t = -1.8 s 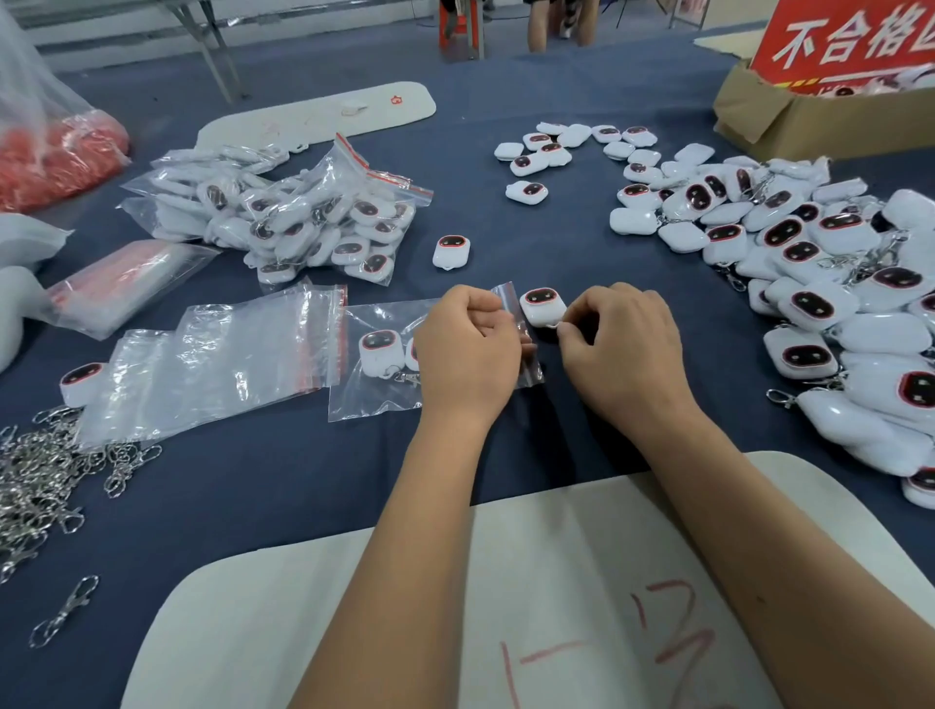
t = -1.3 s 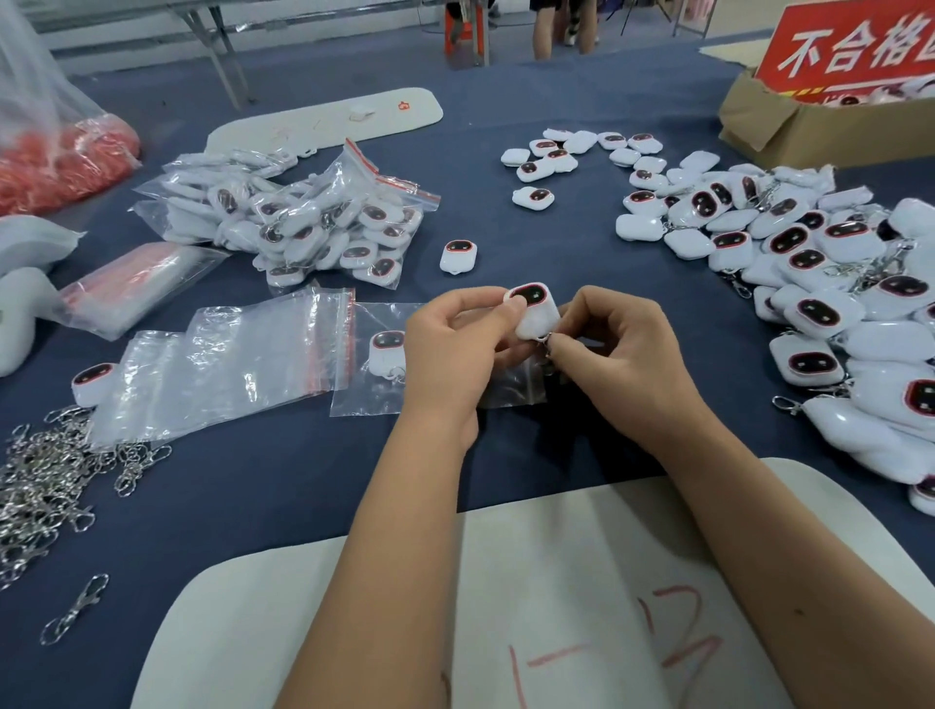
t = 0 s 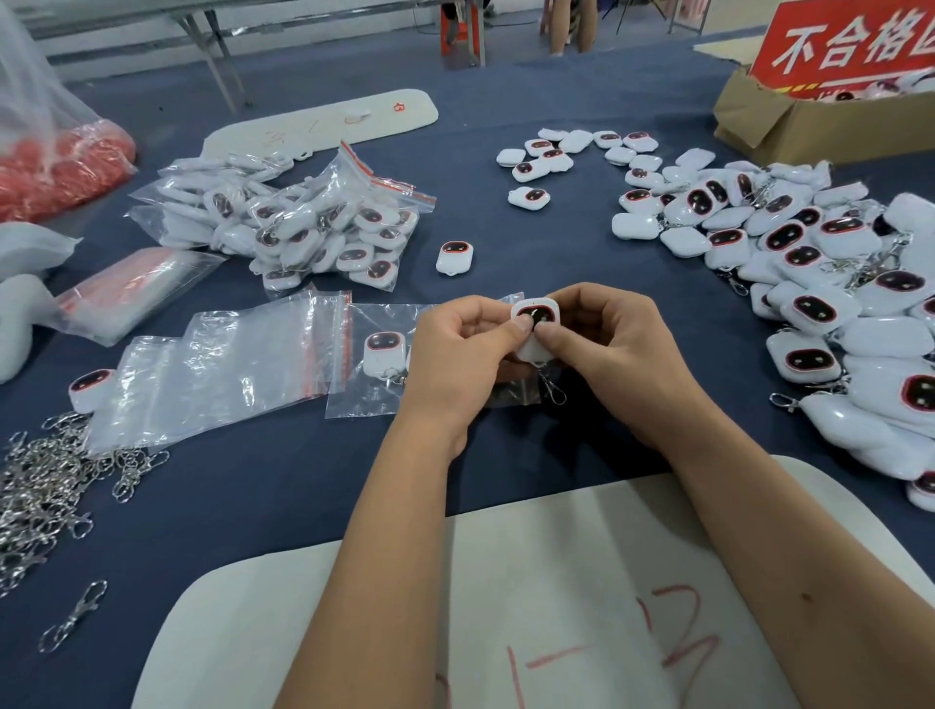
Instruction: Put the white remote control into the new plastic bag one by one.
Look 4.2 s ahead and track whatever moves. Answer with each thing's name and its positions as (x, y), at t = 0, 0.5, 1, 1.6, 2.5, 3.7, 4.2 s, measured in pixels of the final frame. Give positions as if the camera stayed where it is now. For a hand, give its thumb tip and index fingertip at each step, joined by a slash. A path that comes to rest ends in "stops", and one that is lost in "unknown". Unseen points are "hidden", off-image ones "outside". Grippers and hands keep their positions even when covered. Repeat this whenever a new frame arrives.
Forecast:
white keychain remote: (535, 327) (530, 327) (548, 309) (560, 294) hidden (441, 328) hidden
white keychain remote: (684, 241) (684, 241) (684, 241) (684, 241) (684, 241) (642, 263) (544, 338)
left hand: (524, 324)/(527, 326) (520, 323)/(526, 326) (480, 305)/(501, 316) (514, 331)/(493, 336) (513, 304)/(511, 318) (556, 336)/(570, 337) (516, 308)/(528, 313)
right hand: (542, 329)/(531, 321) (536, 333)/(523, 319) (547, 322)/(535, 312) (552, 311)/(550, 287) (528, 337)/(531, 321) (634, 272)/(626, 254) (550, 293)/(539, 312)

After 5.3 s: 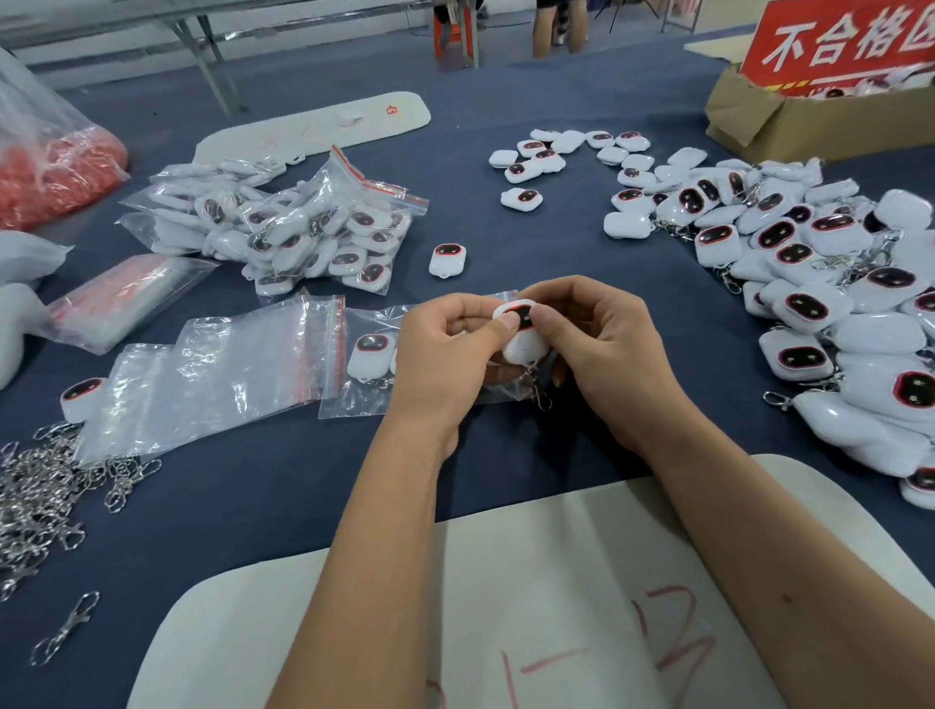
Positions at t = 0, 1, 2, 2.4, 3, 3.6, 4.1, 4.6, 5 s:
clear zip bag holding white remotes: (416, 361) (416, 361) (418, 356) (415, 355) (418, 361) (439, 357) (430, 359) (404, 359) (404, 359)
white keychain remote: (520, 330) (522, 313) (552, 290) (519, 321) hidden hidden hidden hidden hidden
white keychain remote: (628, 225) (628, 225) (628, 225) (628, 225) (628, 225) (628, 225) (615, 232) (540, 303) (532, 313)
left hand: (510, 320)/(511, 317) (516, 309)/(511, 297) (500, 334)/(495, 345) (494, 311)/(491, 333) (499, 309)/(505, 327) (576, 348)/(579, 349) (549, 324)/(556, 328) (510, 297)/(520, 307) (506, 294)/(522, 316)
right hand: (537, 312)/(524, 311) (524, 333)/(522, 317) (568, 291)/(565, 280) (538, 312)/(538, 310) (550, 265)/(475, 300) (629, 236)/(592, 267) (593, 255)/(590, 235) (544, 299)/(541, 301) (543, 304)/(530, 293)

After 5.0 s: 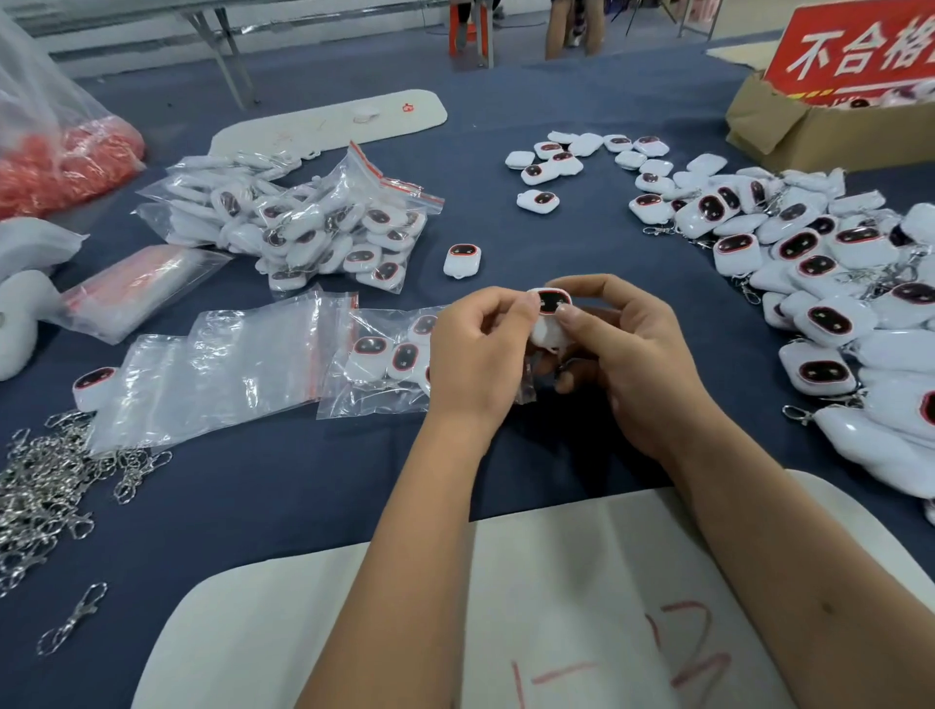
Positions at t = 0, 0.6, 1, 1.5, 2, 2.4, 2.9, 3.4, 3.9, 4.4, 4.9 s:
clear zip bag holding white remotes: (421, 361) (421, 361) (421, 361) (421, 361) (421, 361) (421, 361) (415, 356) (417, 354) (424, 348) (427, 347) (440, 314)
white keychain remote: (549, 317) (534, 323) (534, 318) (550, 320) (542, 308) (550, 310) (552, 302) (511, 340) hidden hidden hidden
left hand: (523, 296)/(538, 319) (529, 309)/(532, 322) (529, 302)/(528, 318) (539, 312)/(544, 309) (527, 303)/(532, 302) (466, 307)/(462, 293) (481, 330)/(486, 342) (502, 315)/(503, 332) (491, 302)/(492, 319) (480, 296)/(482, 312) (420, 265)/(431, 279)
right hand: (561, 308)/(547, 296) (555, 309)/(533, 294) (554, 307)/(534, 292) (558, 301)/(549, 308) (542, 326)/(538, 302) (550, 321)/(548, 301) (558, 301)/(562, 294) (529, 324)/(526, 330) (521, 351)/(472, 326) (522, 331)/(523, 326) (596, 305)/(599, 283)

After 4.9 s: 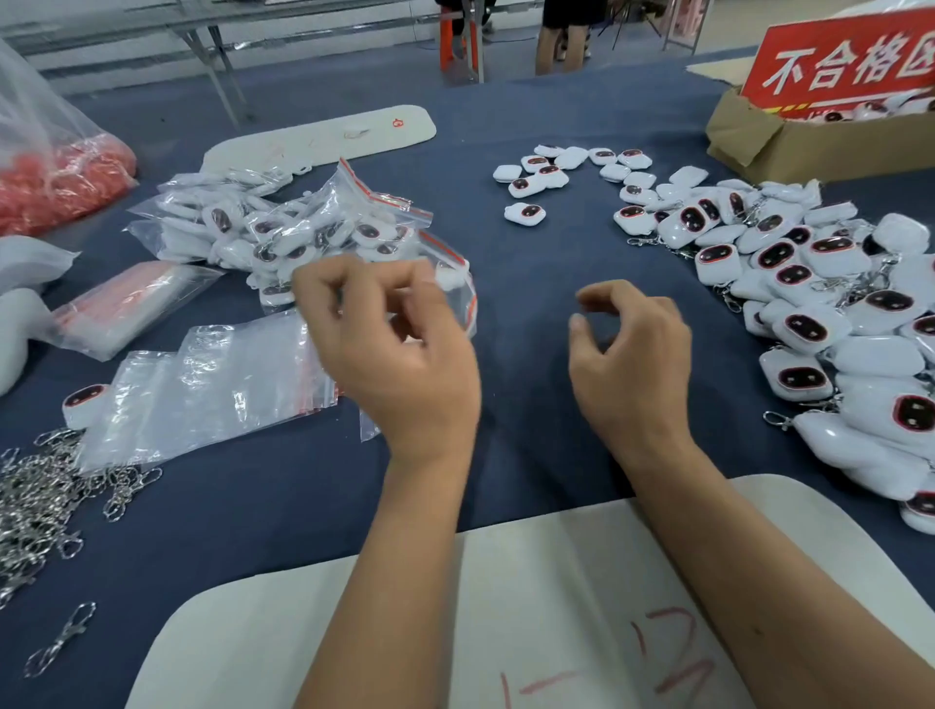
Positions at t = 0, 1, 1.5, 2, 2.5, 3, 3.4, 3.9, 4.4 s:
clear zip bag holding white remotes: (424, 329) (440, 367) (419, 370) stops
white keychain remote: (811, 327) (629, 319) (524, 324) (525, 331) (525, 334) (533, 338) (537, 344) (533, 336) (556, 312)
left hand: (407, 280)/(417, 293) (569, 359)/(575, 367) (551, 322)/(528, 347) (511, 326)/(509, 316) (509, 328)/(512, 319) (525, 332)/(527, 317) (526, 334)/(528, 320) (525, 321)/(517, 314) (518, 341)/(481, 332)
right hand: (581, 316)/(583, 294) (638, 322)/(622, 287) (579, 323)/(549, 312) (541, 337)/(533, 301) (542, 335)/(523, 332) (543, 322)/(529, 333) (543, 322)/(533, 337) (532, 345)/(527, 330) (556, 318)/(558, 304)

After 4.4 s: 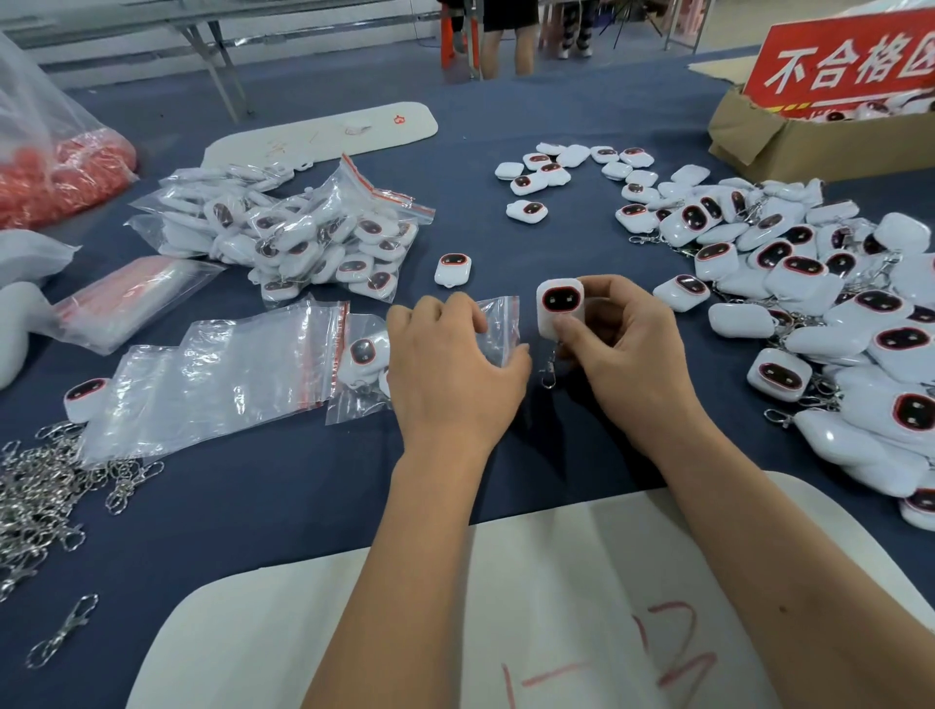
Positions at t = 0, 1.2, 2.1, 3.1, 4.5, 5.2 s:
white keychain remote: (560, 307) (572, 277) (498, 346) hidden hidden hidden
white keychain remote: (681, 292) (681, 292) (681, 292) (681, 292) (520, 322) (532, 337)
left hand: (520, 337)/(483, 329) (528, 346)/(491, 352) (465, 302)/(466, 323) (491, 299)/(489, 321) (500, 318)/(522, 322) (510, 321)/(528, 320)
right hand: (558, 314)/(560, 301) (577, 288)/(572, 310) (511, 347)/(516, 361) (578, 336)/(536, 316) (521, 350)/(532, 293) (540, 325)/(532, 330)

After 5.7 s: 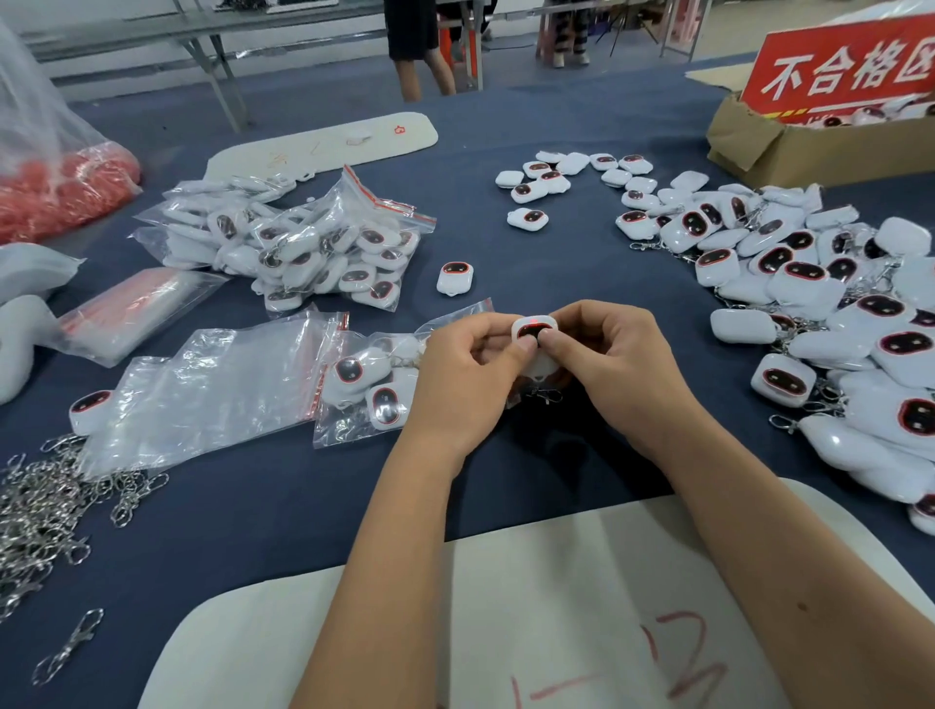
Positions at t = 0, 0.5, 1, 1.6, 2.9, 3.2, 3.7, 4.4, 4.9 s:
white keychain remote: (536, 345) (529, 342) (512, 311) (569, 285) hidden hidden hidden hidden hidden
white keychain remote: (744, 326) (744, 326) (744, 326) (744, 326) (744, 326) (744, 326) (727, 326) (534, 339) (530, 337)
left hand: (523, 337)/(539, 326) (534, 348)/(539, 327) (527, 326)/(508, 307) (528, 346)/(476, 333) (484, 309)/(483, 332) (490, 309)/(491, 335) (587, 363)/(579, 376) (506, 324)/(516, 344) (502, 324)/(511, 351)
right hand: (543, 333)/(537, 340) (538, 331)/(530, 335) (541, 323)/(524, 335) (577, 305)/(567, 313) (535, 353)/(486, 331) (569, 351)/(526, 336) (660, 351)/(658, 301) (545, 334)/(531, 307) (528, 349)/(530, 306)

